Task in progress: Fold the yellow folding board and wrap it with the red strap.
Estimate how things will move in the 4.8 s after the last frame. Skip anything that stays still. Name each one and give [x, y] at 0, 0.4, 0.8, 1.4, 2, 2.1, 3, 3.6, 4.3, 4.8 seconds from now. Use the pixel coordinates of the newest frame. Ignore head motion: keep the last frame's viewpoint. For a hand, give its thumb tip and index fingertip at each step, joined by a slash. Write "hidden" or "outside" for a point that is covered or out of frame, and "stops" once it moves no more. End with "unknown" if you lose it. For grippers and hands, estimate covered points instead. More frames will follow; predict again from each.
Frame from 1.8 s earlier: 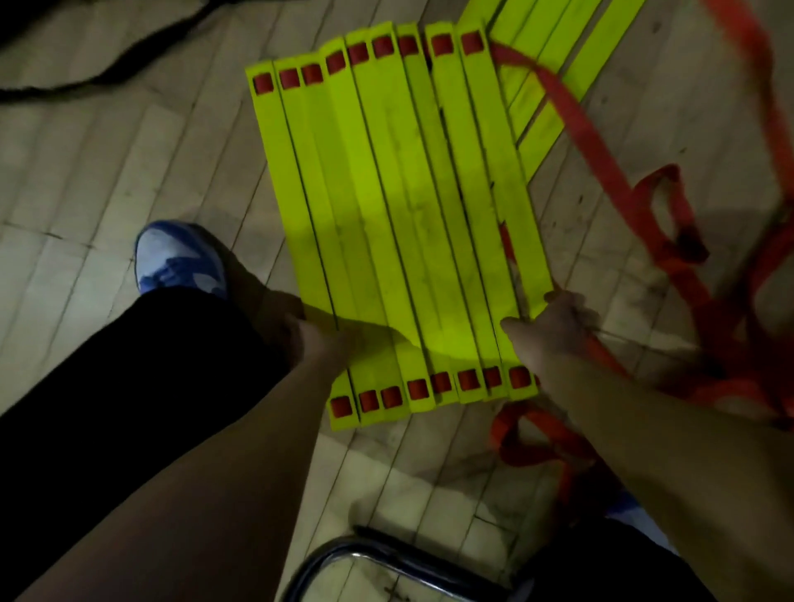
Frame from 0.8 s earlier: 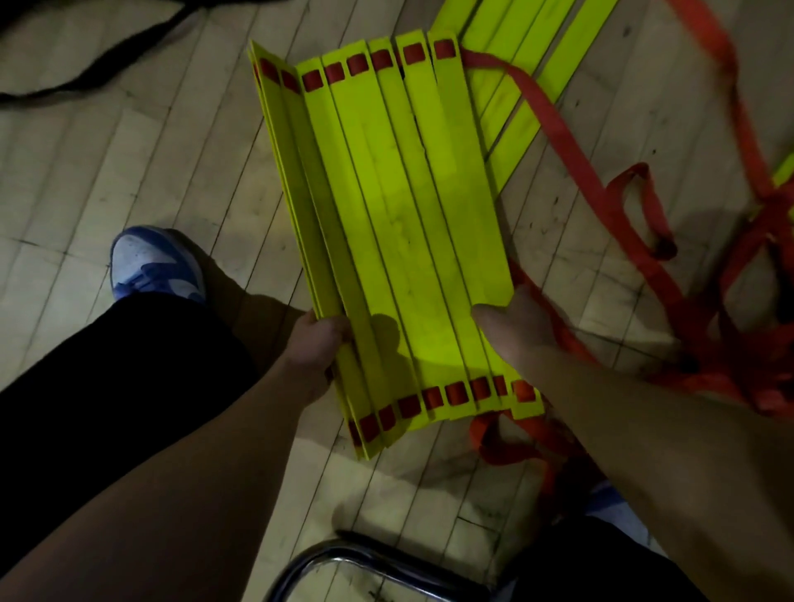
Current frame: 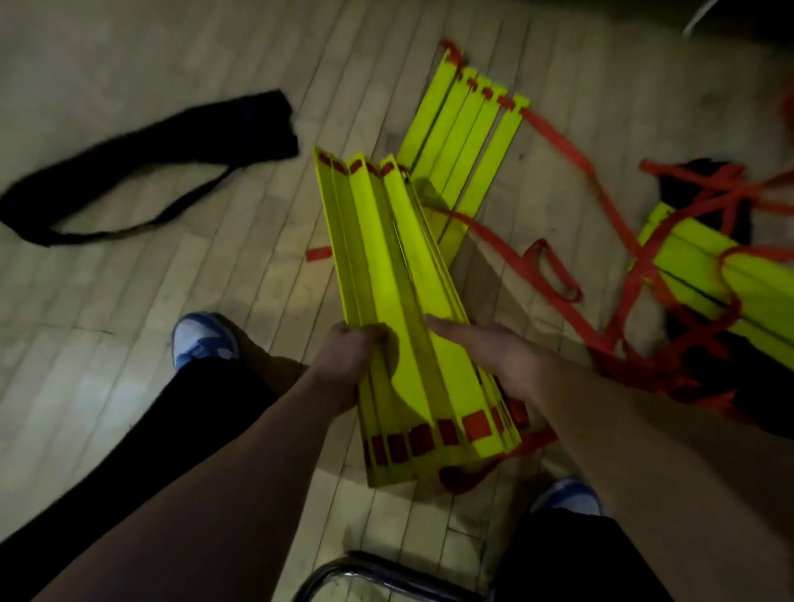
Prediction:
yellow slatted folding board: [403, 317] [620, 298] outside [731, 389] [784, 404] [785, 418] [736, 411] [760, 380] outside outside
left hand: [381, 330]/[387, 332] [669, 192]/[559, 288] [788, 431]/[746, 446] [755, 289]/[666, 321] outside outside [724, 403]/[716, 382] [767, 363]/[763, 336] outside/[771, 334] outside
right hand: [420, 315]/[448, 325] [709, 334]/[649, 328] outside [792, 432]/[766, 412] [790, 408]/[757, 398] outside/[758, 382] [761, 460]/[741, 413] [787, 427]/[767, 409] outside outside

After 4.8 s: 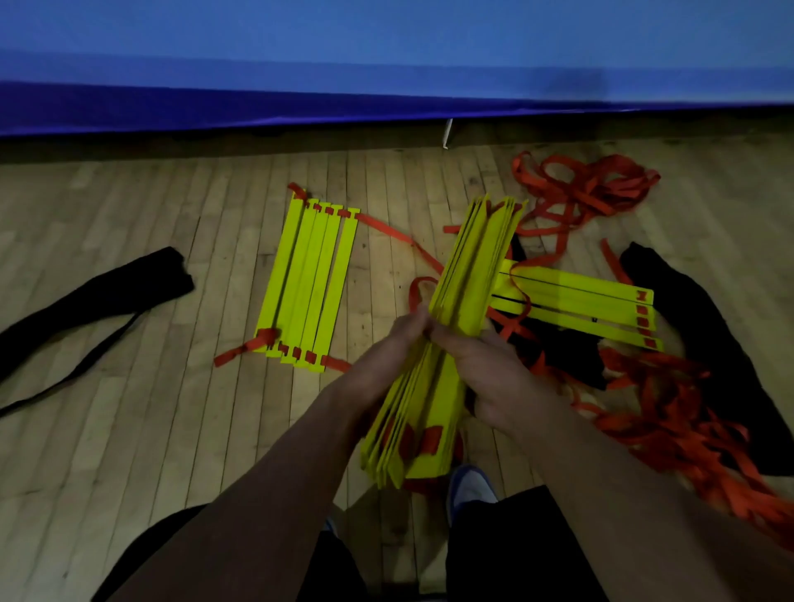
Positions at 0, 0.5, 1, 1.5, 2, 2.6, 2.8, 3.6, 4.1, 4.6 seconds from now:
yellow slatted folding board: [447, 335] [428, 362] [409, 325] [374, 326] [351, 323] [359, 339] [370, 340] [341, 345] [192, 267] hidden
long red strap: [506, 325] [506, 325] [506, 325] [431, 322] [426, 298] [408, 328] [416, 323] [421, 316] [425, 324] [302, 305]
left hand: [425, 320]/[445, 334] [427, 316]/[461, 371] [416, 363]/[423, 270] [403, 322]/[393, 293] [383, 292]/[371, 270] [409, 325]/[388, 298] [415, 331]/[396, 306] [367, 324]/[386, 264] unknown
right hand: [421, 322]/[422, 319] [436, 316]/[416, 344] [427, 295]/[411, 304] [410, 321]/[421, 317] [438, 296]/[440, 294] [405, 336]/[412, 320] [407, 321]/[407, 331] [417, 350]/[424, 376] [362, 488]/[417, 329] outside/[342, 411]

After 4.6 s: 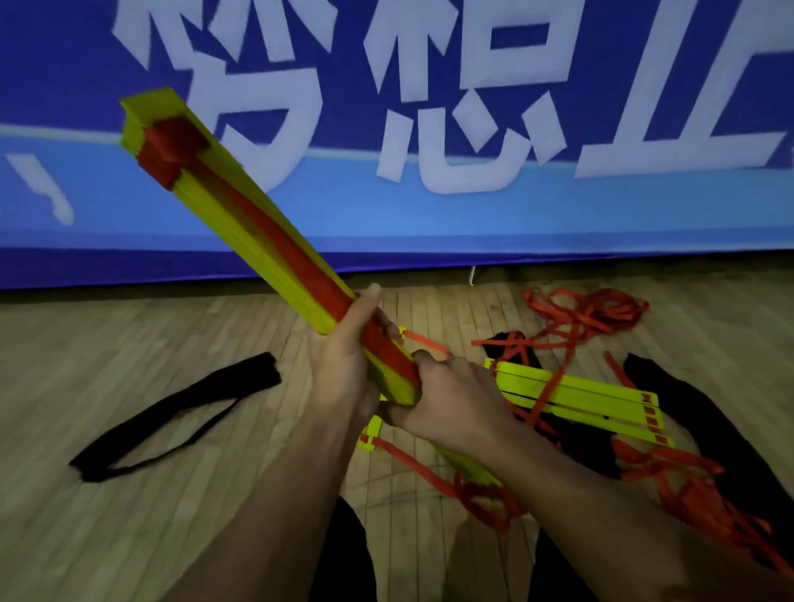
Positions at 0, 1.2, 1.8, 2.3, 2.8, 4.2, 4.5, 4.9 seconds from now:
yellow slatted folding board: [320, 295] [279, 360] [366, 466] [356, 463] [347, 452] [347, 478] [381, 451] [376, 482]
long red strap: [385, 348] [441, 381] [472, 404] [476, 374] [460, 362] [451, 379] [459, 378] [480, 387]
left hand: [386, 287]/[379, 305] [288, 319]/[280, 340] [447, 458]/[456, 431] [447, 425]/[442, 409] [424, 415]/[421, 395] [440, 415]/[437, 392] [450, 406]/[425, 394] [468, 442]/[444, 405]
right hand: [374, 400]/[407, 364] [421, 421]/[429, 377] [443, 441]/[435, 382] [479, 307]/[469, 355] [461, 355]/[465, 363] [441, 381]/[456, 421] [452, 377]/[453, 425] [462, 378]/[464, 412]

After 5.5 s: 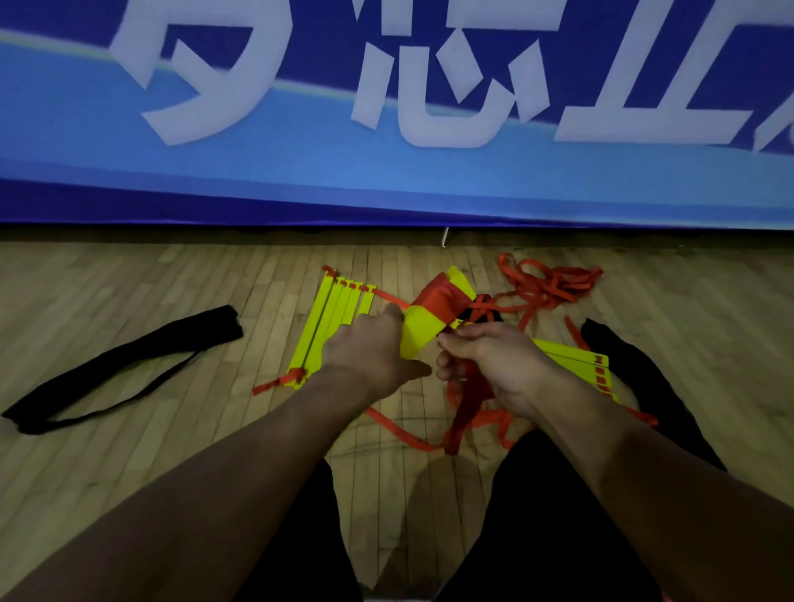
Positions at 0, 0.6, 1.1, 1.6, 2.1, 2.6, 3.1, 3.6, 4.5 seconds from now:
yellow slatted folding board: [366, 372] [350, 415] [371, 391] [346, 395] [360, 411] [377, 379] [352, 410] [352, 396] [373, 375]
long red strap: [444, 304] [460, 310] [459, 306] [438, 292] [462, 298] [460, 302] [450, 297] [439, 301] [449, 294]
left hand: [428, 363]/[395, 320] [438, 361]/[441, 366] [445, 366]/[414, 328] [424, 342]/[401, 343] [436, 362]/[437, 366] [424, 376]/[407, 335] [433, 360]/[426, 363] [422, 358]/[390, 353] [419, 357]/[394, 344]
right hand: [437, 338]/[435, 347] [448, 323]/[435, 345] [423, 308]/[433, 342] [428, 300]/[423, 347] [435, 311]/[423, 342] [415, 306]/[421, 346] [429, 318]/[425, 354] [419, 308]/[420, 355] [418, 302]/[415, 357]

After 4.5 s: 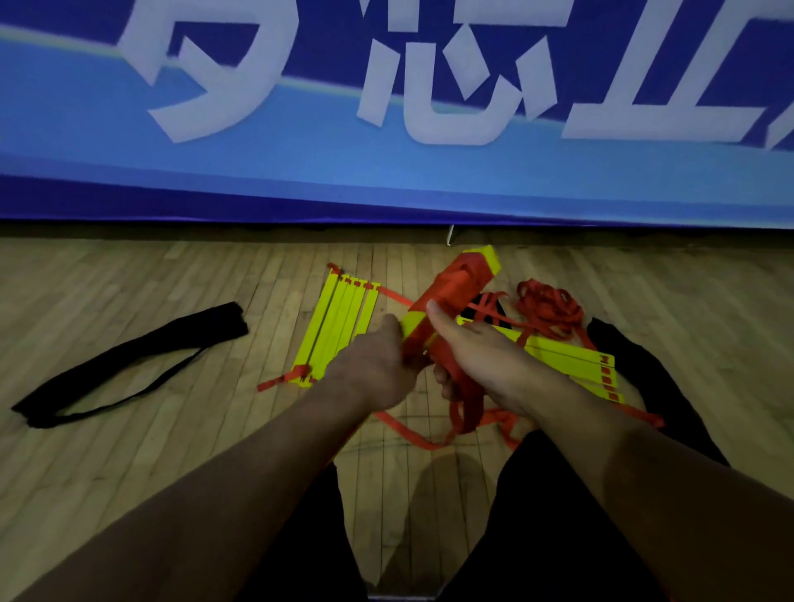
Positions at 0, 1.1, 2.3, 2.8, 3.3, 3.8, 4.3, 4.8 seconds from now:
yellow slatted folding board: [378, 372] [364, 396] [372, 392] [376, 402] [399, 378] [379, 399] [398, 367] [379, 374]
long red strap: [455, 292] [477, 283] [472, 295] [492, 286] [480, 303] [491, 287] [483, 297] [472, 288]
left hand: [425, 355]/[399, 341] [435, 347]/[422, 348] [432, 364]/[411, 367] [442, 376]/[438, 373] [422, 387]/[407, 344] [419, 334]/[421, 340] [430, 370]/[399, 339] [427, 367]/[405, 359]
right hand: [425, 300]/[421, 355] [435, 311]/[423, 343] [432, 318]/[433, 365] [444, 334]/[425, 354] [413, 319]/[421, 359] [438, 301]/[434, 346] [417, 311]/[414, 351] [424, 311]/[416, 358]

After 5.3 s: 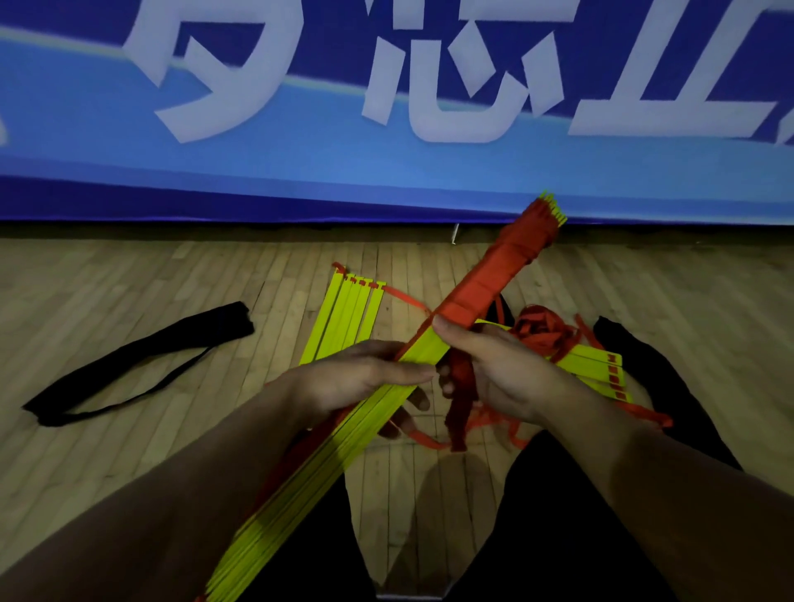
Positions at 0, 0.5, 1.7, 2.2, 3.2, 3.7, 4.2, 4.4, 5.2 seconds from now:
yellow slatted folding board: [391, 385] [410, 373] [406, 369] [407, 373] [417, 385] [398, 365] [402, 379] [401, 361] [412, 377]
long red strap: [494, 273] [490, 291] [495, 307] [492, 299] [488, 331] [467, 300] [482, 296] [487, 309] [503, 325]
left hand: [441, 373]/[440, 365] [450, 372]/[425, 334] [425, 397]/[396, 351] [439, 390]/[417, 384] [421, 434]/[404, 369] [403, 388]/[389, 364] [431, 397]/[431, 391] [399, 391]/[389, 346] [415, 424]/[406, 359]
right hand: [435, 322]/[422, 348] [425, 326]/[430, 363] [425, 324]/[423, 369] [426, 331]/[419, 373] [413, 347]/[417, 384] [418, 337]/[413, 386] [424, 338]/[414, 365] [421, 335]/[417, 373] [412, 336]/[406, 381]

